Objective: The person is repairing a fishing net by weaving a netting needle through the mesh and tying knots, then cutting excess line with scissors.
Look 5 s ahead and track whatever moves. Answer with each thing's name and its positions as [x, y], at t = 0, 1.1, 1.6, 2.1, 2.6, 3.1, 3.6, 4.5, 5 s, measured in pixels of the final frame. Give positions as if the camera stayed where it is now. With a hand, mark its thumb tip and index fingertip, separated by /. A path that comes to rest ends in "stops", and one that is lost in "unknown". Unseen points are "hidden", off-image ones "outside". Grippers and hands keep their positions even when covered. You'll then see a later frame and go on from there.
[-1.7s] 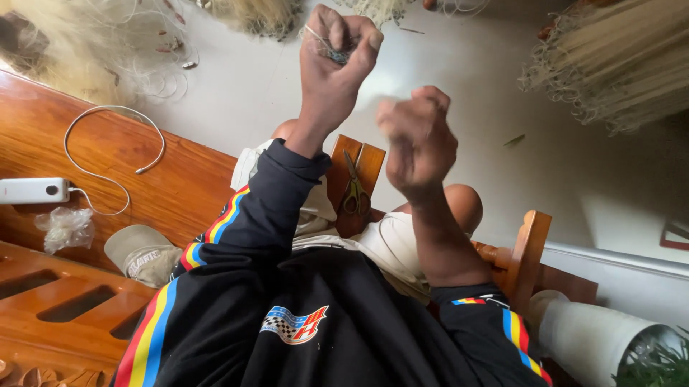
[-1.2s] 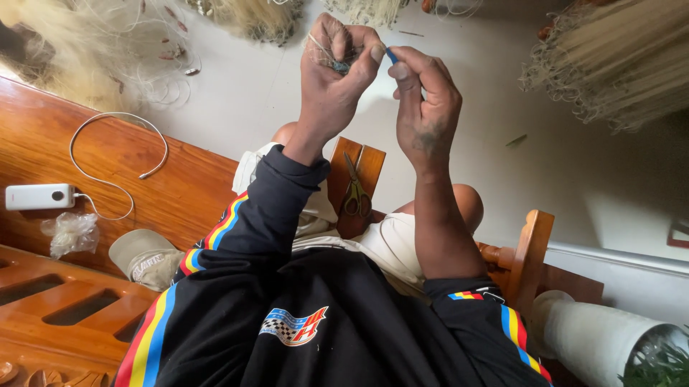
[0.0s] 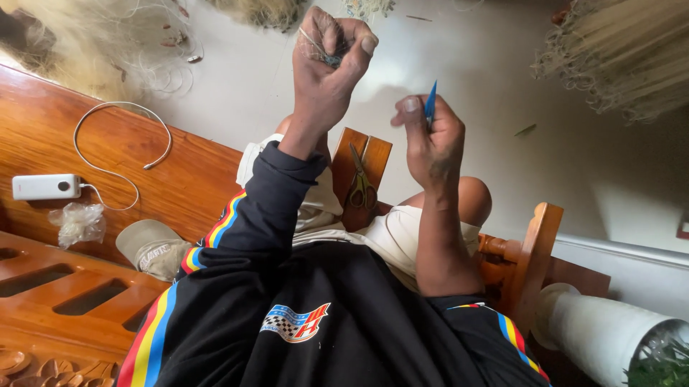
blue netting needle: [430, 108] [430, 107] [411, 42] [387, 26] [384, 25] [420, 29] [458, 66] [394, 38] [402, 38]
fishing net with small weights: [333, 57] [328, 31] [307, 49] [302, 46] [340, 36] [328, 41] [323, 37] [317, 43] [338, 44]
left hand: [366, 40]/[330, 50] [342, 28]/[321, 27] [350, 47]/[302, 38] [321, 27]/[303, 35] [337, 26]/[346, 32] [366, 40]/[327, 31] [367, 33]/[320, 29] [333, 25]/[316, 45] [325, 12]/[344, 33]
right hand: [410, 100]/[398, 110] [399, 110]/[406, 121] [397, 25]/[399, 35] [370, 8]/[387, 21] [359, 39]/[358, 28] [389, 31]/[399, 22] [423, 70]/[406, 74] [391, 28]/[381, 21] [380, 22]/[384, 36]

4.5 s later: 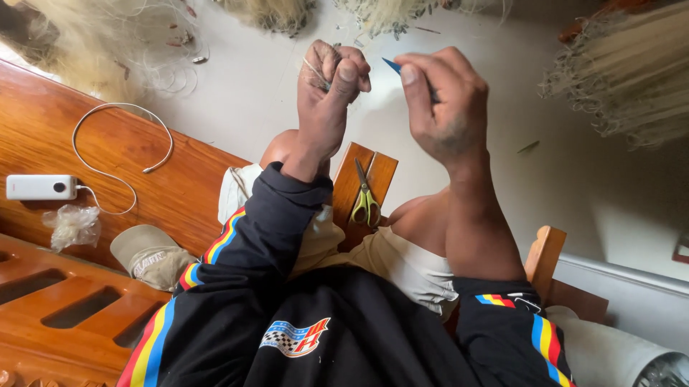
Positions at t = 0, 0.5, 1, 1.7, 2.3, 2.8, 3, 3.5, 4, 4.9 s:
blue netting needle: [411, 77] [420, 78] [420, 74] [457, 136] [416, 145] [504, 124] [528, 107] [473, 42] [395, 64] [465, 58]
fishing net with small weights: [331, 78] [353, 81] [358, 79] [340, 82] [341, 87] [339, 78] [340, 73] [339, 61] [333, 70] [353, 78]
left hand: [349, 63]/[330, 78] [341, 49]/[360, 68] [345, 45]/[378, 65] [368, 75]/[344, 80] [373, 77]/[346, 82] [374, 65]/[334, 69] [373, 60]/[333, 68] [332, 36]/[321, 46] [346, 47]/[334, 62] [372, 66]/[362, 78]
right hand: [410, 69]/[398, 59] [398, 61]/[401, 74] [401, 60]/[403, 67] [464, 123]/[428, 138] [388, 139]/[379, 138] [468, 116]/[459, 123] [491, 92]/[490, 100] [476, 55]/[442, 70] [399, 68]/[392, 55] [457, 61]/[459, 41]

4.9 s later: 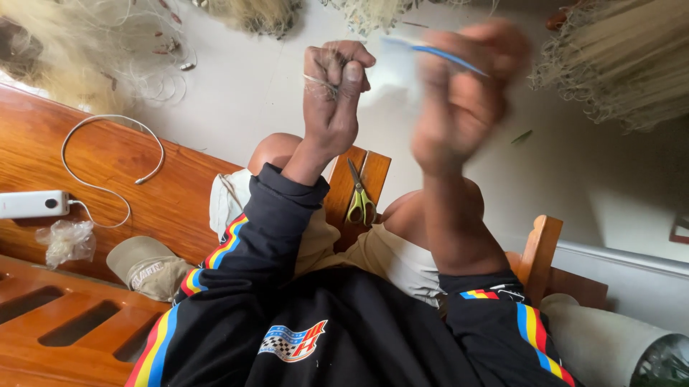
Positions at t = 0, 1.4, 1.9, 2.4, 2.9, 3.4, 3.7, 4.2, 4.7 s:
blue netting needle: [441, 56] [372, 65] [370, 62] [472, 89] [370, 127] [348, 148] [343, 159] [358, 165] [420, 129]
fishing net with small weights: [334, 80] [323, 75] [330, 76] [301, 77] [299, 77] [295, 86] [291, 89] [298, 90] [353, 84]
left hand: [352, 67]/[343, 79] [306, 42]/[312, 54] [314, 43]/[317, 58] [318, 56]/[296, 66] [321, 56]/[295, 65] [322, 65]/[289, 75] [319, 70]/[286, 79] [327, 73]/[294, 82] [371, 47]/[381, 28]
right hand: [434, 59]/[435, 39] [373, 61]/[366, 63] [372, 61]/[367, 61] [452, 96]/[429, 103] [360, 128]/[351, 118] [349, 145]/[332, 138] [349, 150]/[327, 147] [364, 157]/[332, 155] [394, 115]/[384, 109]

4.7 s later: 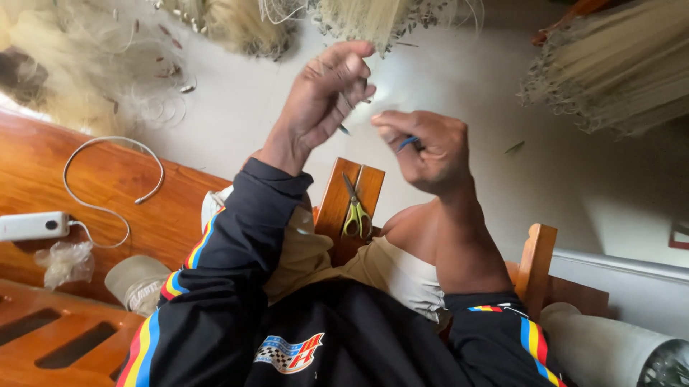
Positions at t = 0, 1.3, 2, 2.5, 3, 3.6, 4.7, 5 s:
blue netting needle: [408, 142] [373, 78] [361, 71] [358, 65] [428, 24] [395, 106] [534, 52] [462, 45]
fishing net with small weights: [344, 102] [304, 58] [324, 87] [344, 86] [342, 66] [313, 47] [324, 80] [325, 68]
left hand: [360, 68]/[370, 51] [334, 44]/[319, 55] [324, 62]/[317, 78] [344, 58]/[346, 66] [341, 35]/[340, 53] [341, 28]/[325, 48] [318, 48]/[324, 63] [316, 39]/[323, 56]
right hand: [384, 129]/[374, 124] [388, 90]/[366, 81] [363, 62]/[371, 67] [348, 68]/[346, 51] [427, 38]/[430, 20] [378, 107]/[376, 103] [570, 60]/[558, 37] [447, 67]/[427, 60]

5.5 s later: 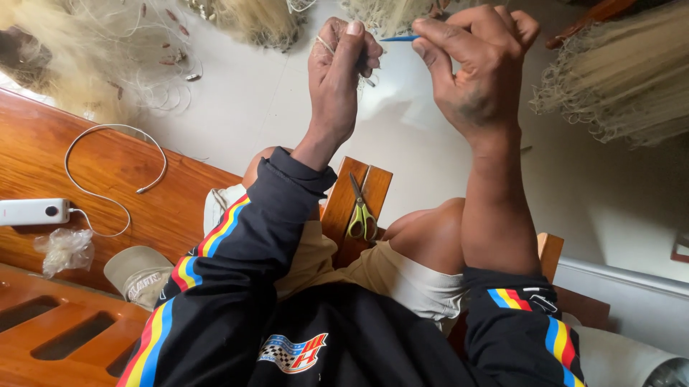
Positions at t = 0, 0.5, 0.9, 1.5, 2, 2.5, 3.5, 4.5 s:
blue netting needle: [409, 39] [393, 51] [419, 155] [392, 135] [371, 163] [370, 176] [408, 136] [343, 80]
fishing net with small weights: [361, 65] [368, 73] [361, 73] [307, 79] [310, 78] [311, 78] [336, 90] [329, 82]
left hand: [353, 29]/[364, 50] [370, 33]/[374, 55] [362, 45]/[368, 62] [324, 58]/[325, 72] [321, 54]/[322, 72] [342, 58]/[315, 74] [376, 103]/[345, 80] [312, 47]/[331, 62]
right hand: [414, 38]/[415, 27] [382, 65]/[396, 22] [411, 133]/[395, 128] [380, 135]/[379, 131] [375, 158]/[363, 157] [363, 165]/[353, 167] [424, 137]/[386, 138] [357, 219]/[365, 218]

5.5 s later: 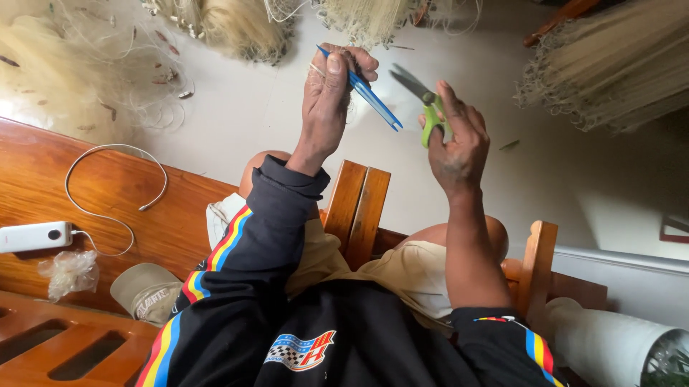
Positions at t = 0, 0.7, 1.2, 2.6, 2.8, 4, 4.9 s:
blue netting needle: [362, 88] [366, 95] [362, 91] [494, 102] [561, 39] [558, 40] [490, 51]
green-handled scissors: [427, 102] [421, 105] [366, 197] [379, 219] stops
fishing net with small weights: [351, 95] [356, 99] [350, 97] [427, 76] [448, 96] [459, 61] [406, 73]
left hand: [336, 59]/[360, 63] [344, 66]/[368, 70] [333, 55]/[351, 76] [430, 88]/[435, 68] [454, 71]/[456, 82] [441, 34]/[463, 45] [384, 31]/[404, 55]
right hand: [425, 116]/[445, 83] [436, 126]/[437, 88] [373, 209]/[372, 204] [487, 106]/[488, 96] [547, 46]/[521, 39] [525, 44]/[521, 53] [466, 51]/[460, 62]

